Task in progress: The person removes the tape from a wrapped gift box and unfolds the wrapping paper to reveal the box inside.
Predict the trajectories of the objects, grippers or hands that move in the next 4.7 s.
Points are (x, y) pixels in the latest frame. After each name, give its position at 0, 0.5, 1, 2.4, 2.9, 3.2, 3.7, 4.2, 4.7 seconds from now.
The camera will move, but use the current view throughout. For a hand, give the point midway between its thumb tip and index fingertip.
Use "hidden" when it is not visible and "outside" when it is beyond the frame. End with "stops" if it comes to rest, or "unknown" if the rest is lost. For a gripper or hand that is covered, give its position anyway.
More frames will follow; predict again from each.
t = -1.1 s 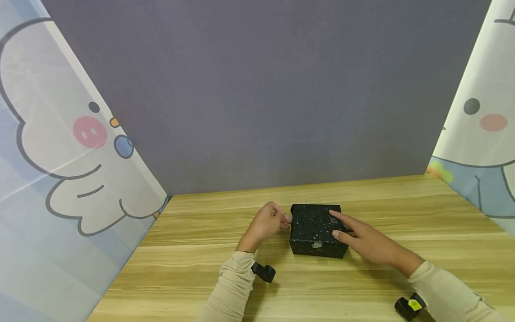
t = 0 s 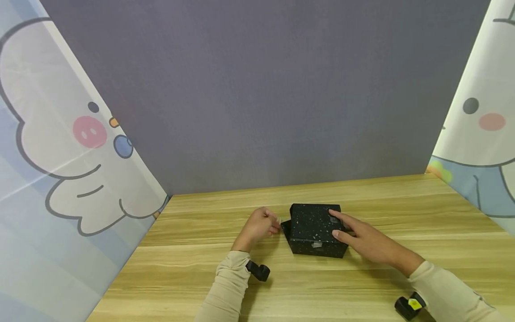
left hand: (276, 222) (269, 226) (274, 222) (308, 223) stops

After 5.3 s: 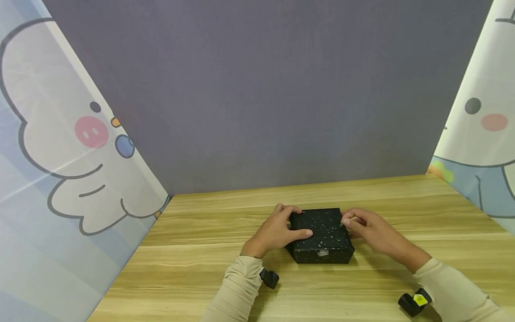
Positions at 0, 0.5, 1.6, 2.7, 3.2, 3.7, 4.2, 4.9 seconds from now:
black speckled wrapping paper: (321, 235) (321, 236) (320, 236) (320, 236) (324, 233) (323, 235) (319, 231) (317, 224)
piece of clear tape: (344, 222) (346, 222) (351, 225) (363, 232) hidden hidden hidden hidden
piece of clear tape: (323, 253) (323, 253) (323, 253) (322, 252) (333, 249) (334, 250) (339, 241) (346, 222)
left hand: (309, 225) (309, 226) (308, 226) (299, 227) (299, 224) (298, 224) stops
right hand: (346, 225) (350, 226) (362, 231) (374, 228) (370, 219) (355, 232) (353, 228) (353, 219)

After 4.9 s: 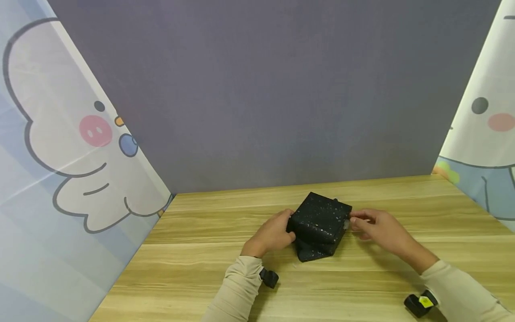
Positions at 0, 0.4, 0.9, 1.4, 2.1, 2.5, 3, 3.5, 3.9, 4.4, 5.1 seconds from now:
black speckled wrapping paper: (319, 226) (321, 224) (327, 227) (328, 227) (329, 226) (328, 226) (327, 226) (325, 223) (323, 223) (331, 223) (317, 224)
piece of clear tape: hidden (313, 266) (332, 272) (336, 271) stops
left hand: (296, 227) (298, 229) (308, 239) (309, 229) (314, 232) (316, 225) (315, 225) (306, 217) (294, 204) (327, 216) (271, 197)

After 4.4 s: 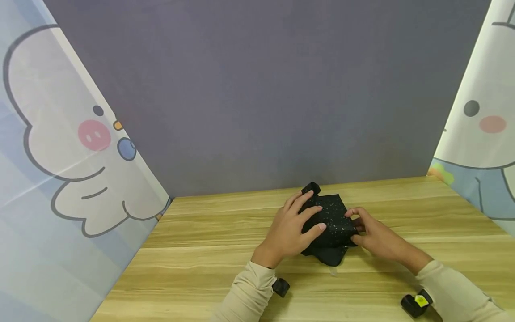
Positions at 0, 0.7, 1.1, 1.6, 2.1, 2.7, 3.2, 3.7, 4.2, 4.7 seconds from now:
black speckled wrapping paper: (328, 224) (315, 226) (308, 227) (308, 227) (308, 230) (308, 231) (310, 232) stops
purple gift box: hidden (304, 222) (304, 222) (304, 222) (304, 222) (306, 223) (308, 225) (326, 223) stops
left hand: (324, 217) (269, 199) (261, 225) (288, 237) (301, 241) (306, 237) (307, 239) unknown
right hand: (351, 230) (352, 229) (352, 229) (352, 229) (353, 232) (352, 232) (335, 230) (346, 222) (368, 213) (376, 202)

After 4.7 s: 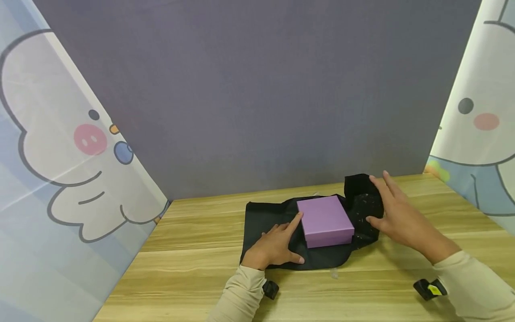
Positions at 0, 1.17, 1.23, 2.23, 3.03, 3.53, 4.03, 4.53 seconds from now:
black speckled wrapping paper: (312, 231) hidden hidden (334, 233) (332, 237) stops

